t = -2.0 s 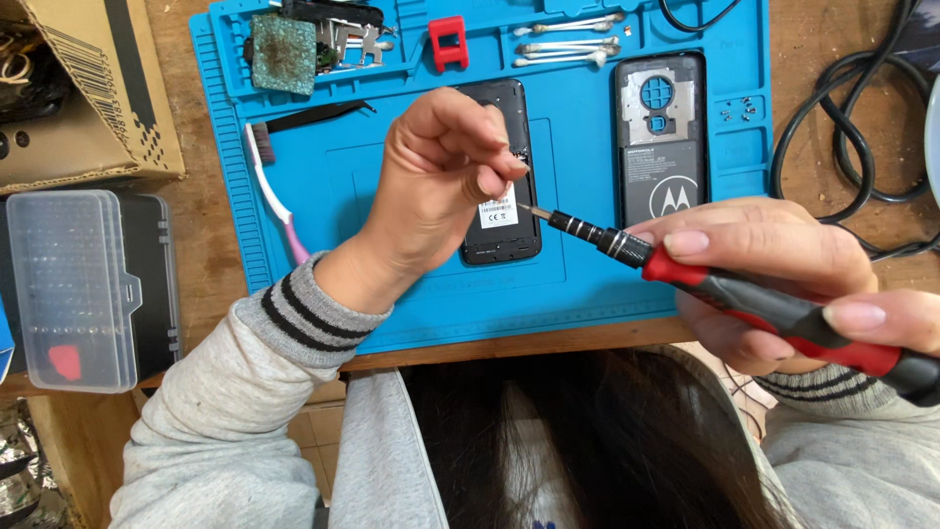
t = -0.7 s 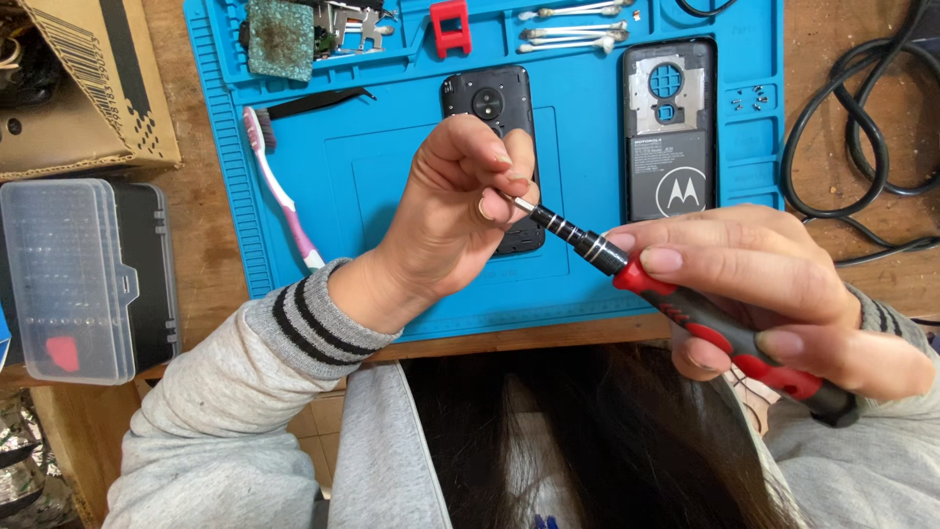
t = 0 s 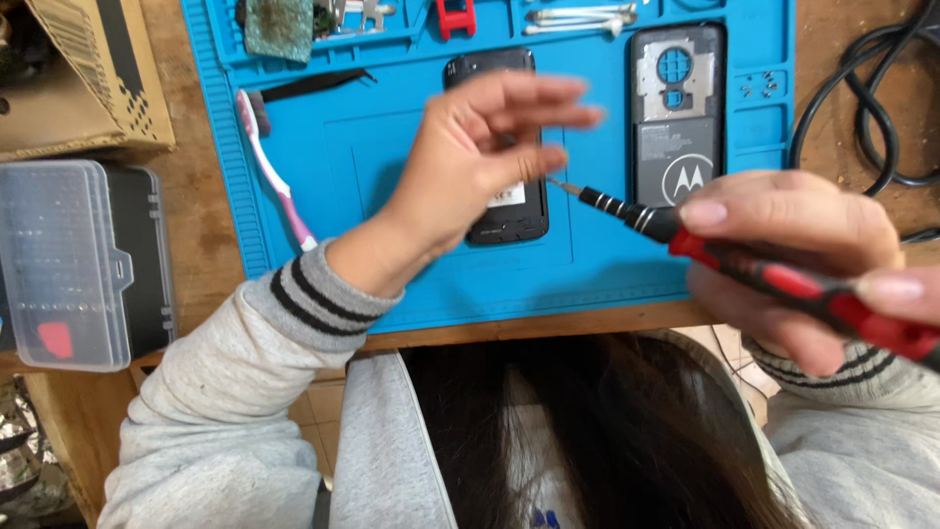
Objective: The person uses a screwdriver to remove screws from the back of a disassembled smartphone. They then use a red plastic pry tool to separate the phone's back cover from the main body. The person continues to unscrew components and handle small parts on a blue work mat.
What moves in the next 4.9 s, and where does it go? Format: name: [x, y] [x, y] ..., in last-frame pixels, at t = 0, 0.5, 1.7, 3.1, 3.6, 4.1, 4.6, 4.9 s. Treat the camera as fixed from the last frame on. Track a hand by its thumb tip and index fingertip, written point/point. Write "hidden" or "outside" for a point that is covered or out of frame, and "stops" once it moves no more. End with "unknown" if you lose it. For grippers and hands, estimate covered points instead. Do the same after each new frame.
red and black precision screwdriver: [764, 275] [638, 234] [609, 253] hidden hidden hidden hidden hidden
left hand: [569, 157]/[576, 90] [469, 57]/[488, 69] [552, 235]/[593, 187] [544, 250]/[599, 263] [555, 256]/[602, 258] [570, 249]/[602, 265] [572, 254]/[604, 260] [572, 246]/[604, 261]
right hand: [790, 334]/[708, 208] [638, 279]/[672, 208] [563, 289]/[592, 226] [582, 268]/[575, 253] [579, 244]/[558, 243] [562, 236]/[566, 248] [534, 252]/[573, 237] [559, 221]/[554, 264]

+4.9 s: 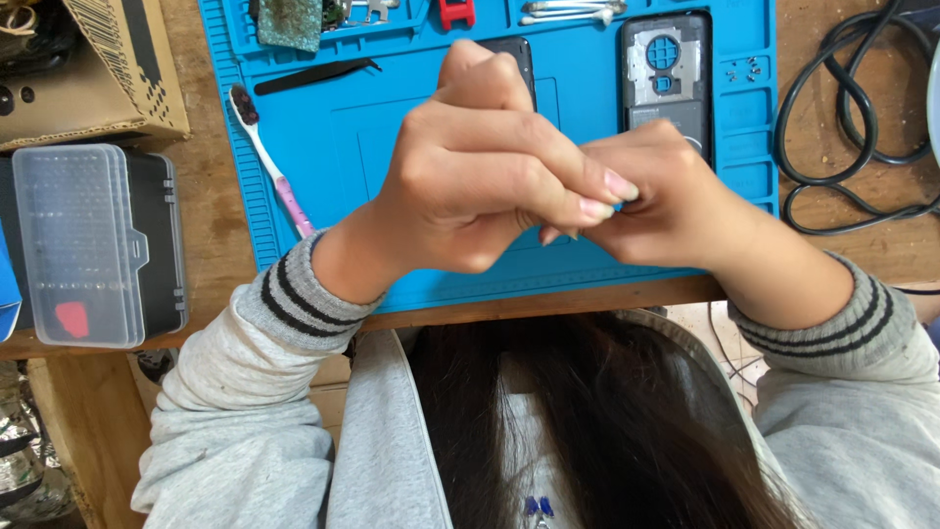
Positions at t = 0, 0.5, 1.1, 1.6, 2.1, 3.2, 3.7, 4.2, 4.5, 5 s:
red and black precision screwdriver: hidden hidden hidden [526, 226] hidden [574, 176] [570, 166] stops
small red plastic magnetizer block: [457, 10] [457, 10] [457, 10] [457, 10] [457, 10] [460, 7] [507, 53] [538, 131] [546, 153] [568, 112]
left hand: [563, 190]/[593, 214] [555, 194]/[586, 205] [551, 192]/[581, 201] [562, 198]/[576, 213] [546, 202]/[585, 212] [464, 32]/outside [477, 33]/[491, 60] [538, 97]/[534, 126] [553, 122]/[548, 133] [572, 163]/[576, 73]
right hand: [554, 196]/[550, 236] [521, 226]/[566, 208] [517, 243]/[584, 197] [546, 211]/[556, 212] [515, 228]/[583, 187] [596, 210]/[556, 192] [580, 144]/[575, 95] [560, 156]/[574, 131] [551, 193]/[564, 128] [573, 161]/[606, 100]

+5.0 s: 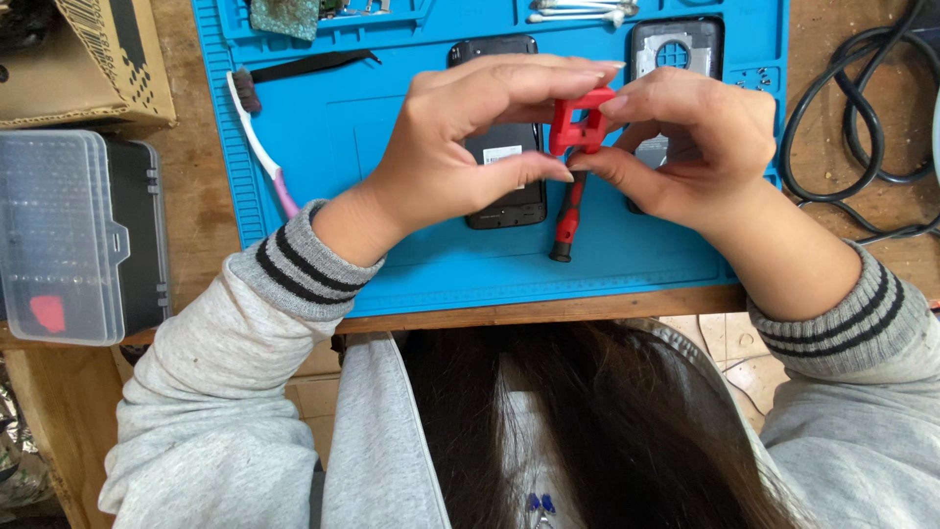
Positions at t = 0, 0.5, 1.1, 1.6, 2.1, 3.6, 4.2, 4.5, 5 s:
red and black precision screwdriver: [576, 185] [576, 185] [576, 185] [576, 185] [576, 185] [696, 147] [701, 135] [700, 130] [700, 126]
small red plastic magnetizer block: [582, 122] [574, 122] [518, 49] outside stops
left hand: [582, 174]/[594, 81] [575, 152]/[591, 104] unknown
right hand: [581, 169]/[619, 108] [576, 142]/[585, 128] [601, 110]/[609, 108] [601, 72]/[604, 61] [572, 102]/[579, 91] [666, 174]/[686, 133] [688, 162]/[751, 132] [690, 153]/[751, 122] [692, 149]/[756, 118]

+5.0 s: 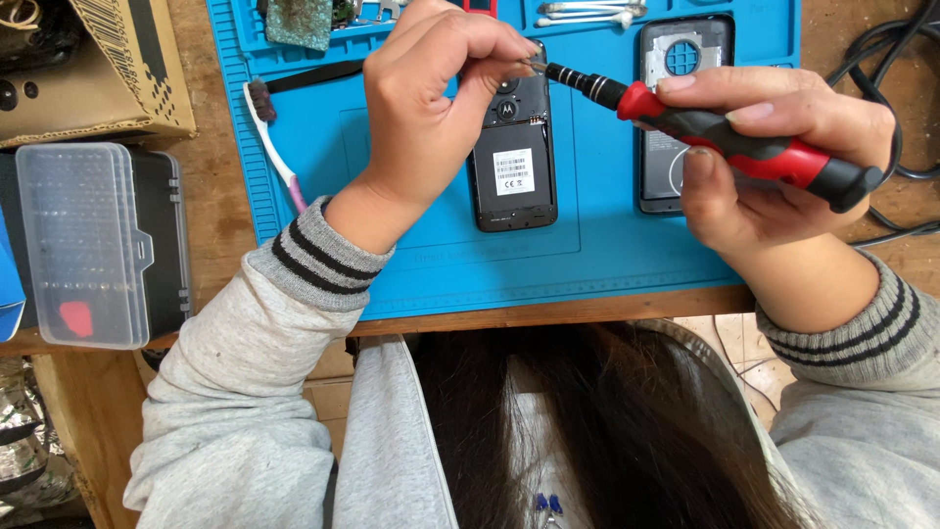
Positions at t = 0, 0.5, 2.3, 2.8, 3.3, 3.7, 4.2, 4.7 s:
red and black precision screwdriver: [703, 128] [704, 129] [655, 174] [594, 213] [585, 216] hidden hidden hidden
right hand: [698, 149]/[761, 118] [697, 148]/[757, 118] [638, 204]/[665, 138] [565, 241]/[577, 173] [531, 242]/[539, 206] [583, 199]/[572, 191] [536, 197]/[588, 197] [514, 248]/[563, 217]

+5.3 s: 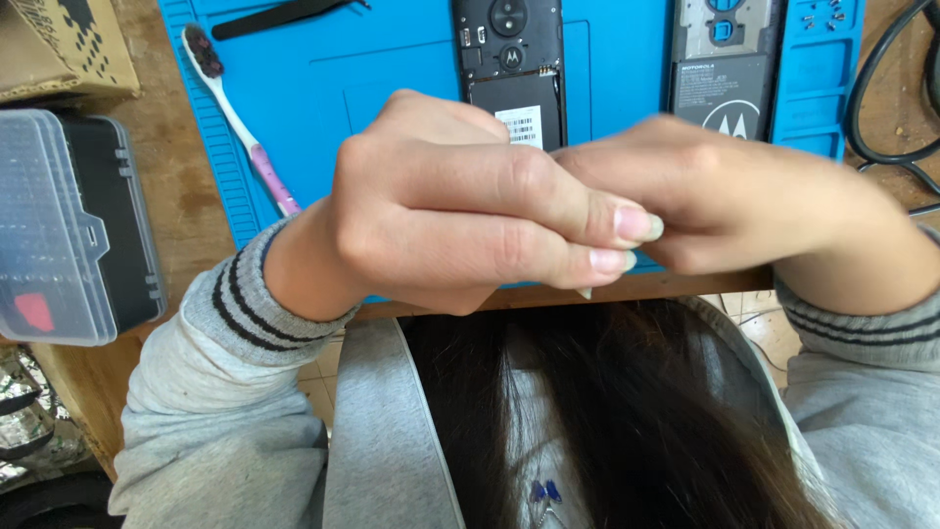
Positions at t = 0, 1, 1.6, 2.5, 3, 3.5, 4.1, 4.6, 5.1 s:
red and black precision screwdriver: hidden hidden hidden hidden hidden [531, 257] [534, 271] [551, 277] [664, 130]
left hand: [582, 261]/[616, 256] [552, 314]/[607, 296] [556, 207]/[580, 212] [534, 214]/[564, 223] [538, 287]/[606, 272] [552, 432]/[553, 312] [561, 432]/[553, 333] [596, 408]/[617, 325] [553, 198]/[511, 129]
right hand: [592, 227]/[592, 241] [562, 293]/[544, 241] [579, 169]/[550, 203] [556, 213]/[544, 207] [531, 267]/[584, 209] [531, 251]/[521, 232] [548, 286]/[496, 244] [539, 284]/[505, 235] [682, 102]/[658, 113]

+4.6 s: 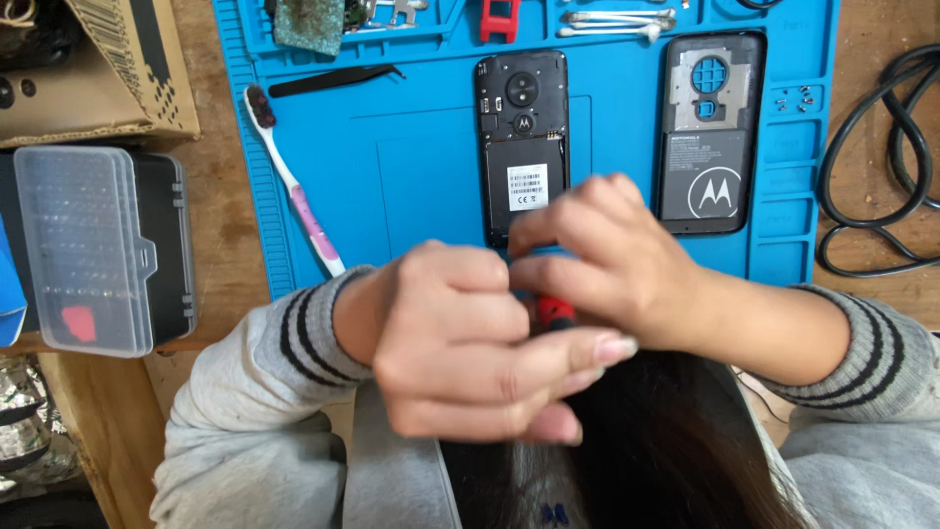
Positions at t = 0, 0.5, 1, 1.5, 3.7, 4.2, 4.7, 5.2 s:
red and black precision screwdriver: [552, 310] [655, 187] [638, 180] stops
left hand: [586, 422]/[606, 352] [556, 243]/[522, 185] [556, 177]/[484, 192] [555, 180]/[482, 202] [538, 208]/[513, 212] [531, 212]/[515, 220] [537, 216]/[518, 215] [520, 209]/[511, 222]
right hand: [541, 315]/[513, 272] [669, 166]/[648, 174] [939, 33]/outside [849, 112]/[898, 100] unknown

